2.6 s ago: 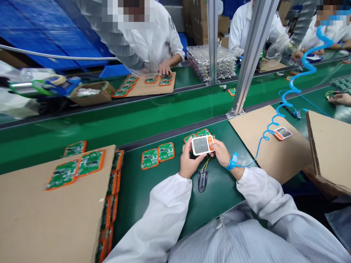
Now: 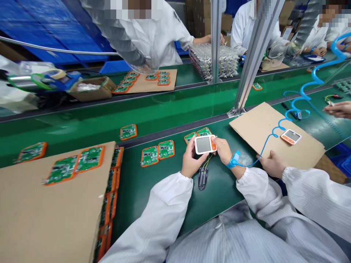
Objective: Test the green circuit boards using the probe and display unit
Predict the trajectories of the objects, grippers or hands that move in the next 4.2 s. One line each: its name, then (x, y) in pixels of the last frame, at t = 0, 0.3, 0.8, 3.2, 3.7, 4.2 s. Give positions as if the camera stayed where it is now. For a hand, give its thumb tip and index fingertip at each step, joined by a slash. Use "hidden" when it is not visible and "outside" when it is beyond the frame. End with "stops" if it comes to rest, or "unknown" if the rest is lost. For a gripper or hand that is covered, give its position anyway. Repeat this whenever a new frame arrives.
orange and white display unit with green circuit board: (206, 144) (202, 143) (194, 143) hidden (30, 178) (33, 175)
left hand: (207, 153)/(194, 135) (195, 144)/(192, 135) (190, 141)/(191, 136) unknown
right hand: (211, 135)/(206, 144) (214, 135)/(208, 136) (206, 139)/(202, 138) (204, 146)/(203, 145) stops

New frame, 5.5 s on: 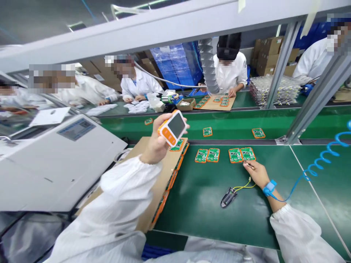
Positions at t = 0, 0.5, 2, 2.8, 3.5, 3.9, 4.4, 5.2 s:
orange and white display unit with green circuit board: (173, 128) (204, 129) (251, 143) (244, 140) (238, 166) (218, 168) (207, 154) (210, 133)
green circuit board in orange frame: (258, 133) (258, 133) (258, 133) (258, 133) (258, 133) (318, 129) (330, 129) (255, 152)
green circuit board in orange frame: (207, 132) (207, 132) (207, 132) (207, 132) (207, 132) (207, 132) (207, 132) (262, 126)
left hand: (164, 134)/(172, 116) (191, 117)/(209, 116) (251, 145)/(236, 136) (260, 163)/(246, 146) unknown
right hand: (244, 165)/(242, 164) (244, 164)/(241, 165) (251, 159)/(249, 147) (260, 152)/(248, 134) (246, 181)/(245, 142) (312, 128)/(318, 126) (324, 135)/(334, 130) (258, 126)/(262, 124)

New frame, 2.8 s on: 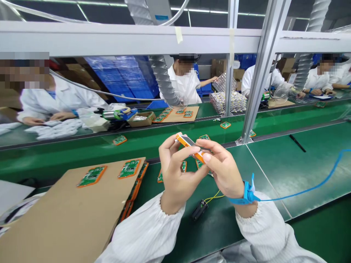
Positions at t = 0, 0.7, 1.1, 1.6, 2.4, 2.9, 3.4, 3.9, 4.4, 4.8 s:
orange and white display unit with green circuit board: (191, 148) (191, 173) (183, 182) (168, 171) (162, 148) (171, 148) (185, 151) (193, 150) (191, 146) (184, 146)
green circuit board in orange frame: (252, 134) (252, 134) (259, 129) (266, 128) (215, 156) stops
green circuit board in orange frame: (204, 138) (204, 138) (204, 138) (204, 138) (220, 132) (245, 158) (249, 159) stops
right hand: (201, 155)/(195, 142) (198, 184)/(197, 149) (256, 128)/(260, 125) (265, 132)/(269, 127) (220, 132)/(223, 130) (245, 160)/(245, 153) (203, 146)/(198, 134) (206, 145)/(201, 142) (205, 142)/(204, 138) (207, 141)/(196, 132)

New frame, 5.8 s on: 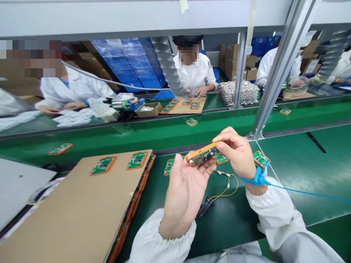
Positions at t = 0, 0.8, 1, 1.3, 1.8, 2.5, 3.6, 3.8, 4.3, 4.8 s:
orange and white display unit with green circuit board: (202, 154) (183, 152) (181, 153) (192, 157) (188, 168) (72, 171) hidden hidden (110, 167) (110, 167)
orange and white display unit with green circuit board: (191, 122) (191, 122) (191, 122) (191, 122) (191, 122) (191, 122) (236, 114) (240, 110) (243, 152) (205, 175)
left hand: (180, 149)/(202, 146) (180, 149)/(186, 136) (186, 152)/(190, 139) (199, 162)/(198, 147) (176, 164)/(182, 157) (93, 159)/(97, 156) (233, 121)/(225, 114) (237, 114)/(231, 113) (195, 147)/(201, 145) (191, 166)/(195, 163)
right hand: (215, 143)/(211, 143) (206, 167)/(203, 164) (210, 161)/(205, 159) (211, 148)/(205, 135) (220, 142)/(213, 141) (229, 162)/(228, 161) (227, 165)/(223, 168) (226, 166)/(223, 168) (225, 175)/(226, 171) (220, 170)/(221, 166)

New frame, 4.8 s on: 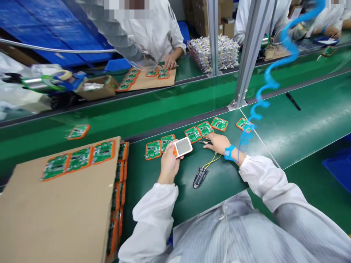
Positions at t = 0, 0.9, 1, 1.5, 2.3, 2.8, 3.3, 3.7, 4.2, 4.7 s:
black battery holder with yellow probe leads: (201, 176) (191, 184) (192, 184) (194, 182) (196, 181) (197, 177) (212, 153) (213, 155) (214, 141) (204, 166)
green circuit board in orange frame: (245, 125) (245, 125) (245, 125) (245, 125) (245, 125) (245, 125) (245, 125) (232, 119) (221, 120) (225, 118)
orange and white display unit with green circuit board: (182, 148) (198, 140) (196, 139) (200, 139) (201, 140) (200, 139) (203, 145) (194, 154) (196, 149) (217, 135)
left hand: (174, 145)/(177, 140) (191, 145)/(194, 139) (188, 144)/(192, 139) (191, 146)/(196, 138) (193, 147)/(198, 141) (194, 146)/(197, 144) (197, 151)/(199, 148) (194, 164)/(193, 159) (211, 155)/(201, 146) (166, 150)/(150, 143)
right hand: (206, 143)/(207, 138) (198, 143)/(199, 141) (199, 141)/(201, 140) (202, 140)/(204, 141) (203, 140)/(203, 138) (208, 137)/(201, 135) (224, 129)/(218, 122) (230, 125)/(233, 118) (223, 121)/(217, 133) (221, 133)/(219, 139)

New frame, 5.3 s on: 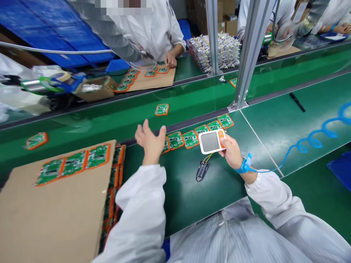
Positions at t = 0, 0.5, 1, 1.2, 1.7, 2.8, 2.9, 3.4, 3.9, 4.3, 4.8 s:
black battery holder with yellow probe leads: (203, 169) (204, 164) (201, 168) (201, 168) (198, 176) (199, 181) (197, 186) (194, 199) (198, 195) stops
orange and white display unit with green circuit board: (212, 141) (214, 139) (206, 143) (198, 143) (194, 146) (195, 149) (191, 150) (136, 177) (9, 185) (16, 183) (16, 183)
green circuit board in orange frame: (162, 110) (158, 107) (145, 148) stops
left hand: (167, 128)/(149, 122) (164, 112)/(157, 108) (153, 147)/(147, 141) (184, 151)/(175, 135) (195, 152)/(182, 136) (188, 151)/(185, 140) (185, 152)/(185, 143) (120, 186)/(123, 175) (16, 191)/(20, 186) unknown
right hand: (220, 138)/(216, 142) (221, 136)/(216, 141) (213, 140)/(208, 144) (205, 140)/(203, 145) (200, 148)/(199, 147) (208, 142)/(204, 140) (208, 143)/(203, 142) (199, 158)/(196, 155) (200, 153)/(201, 152) (198, 153)/(199, 153) (197, 155)/(197, 154)

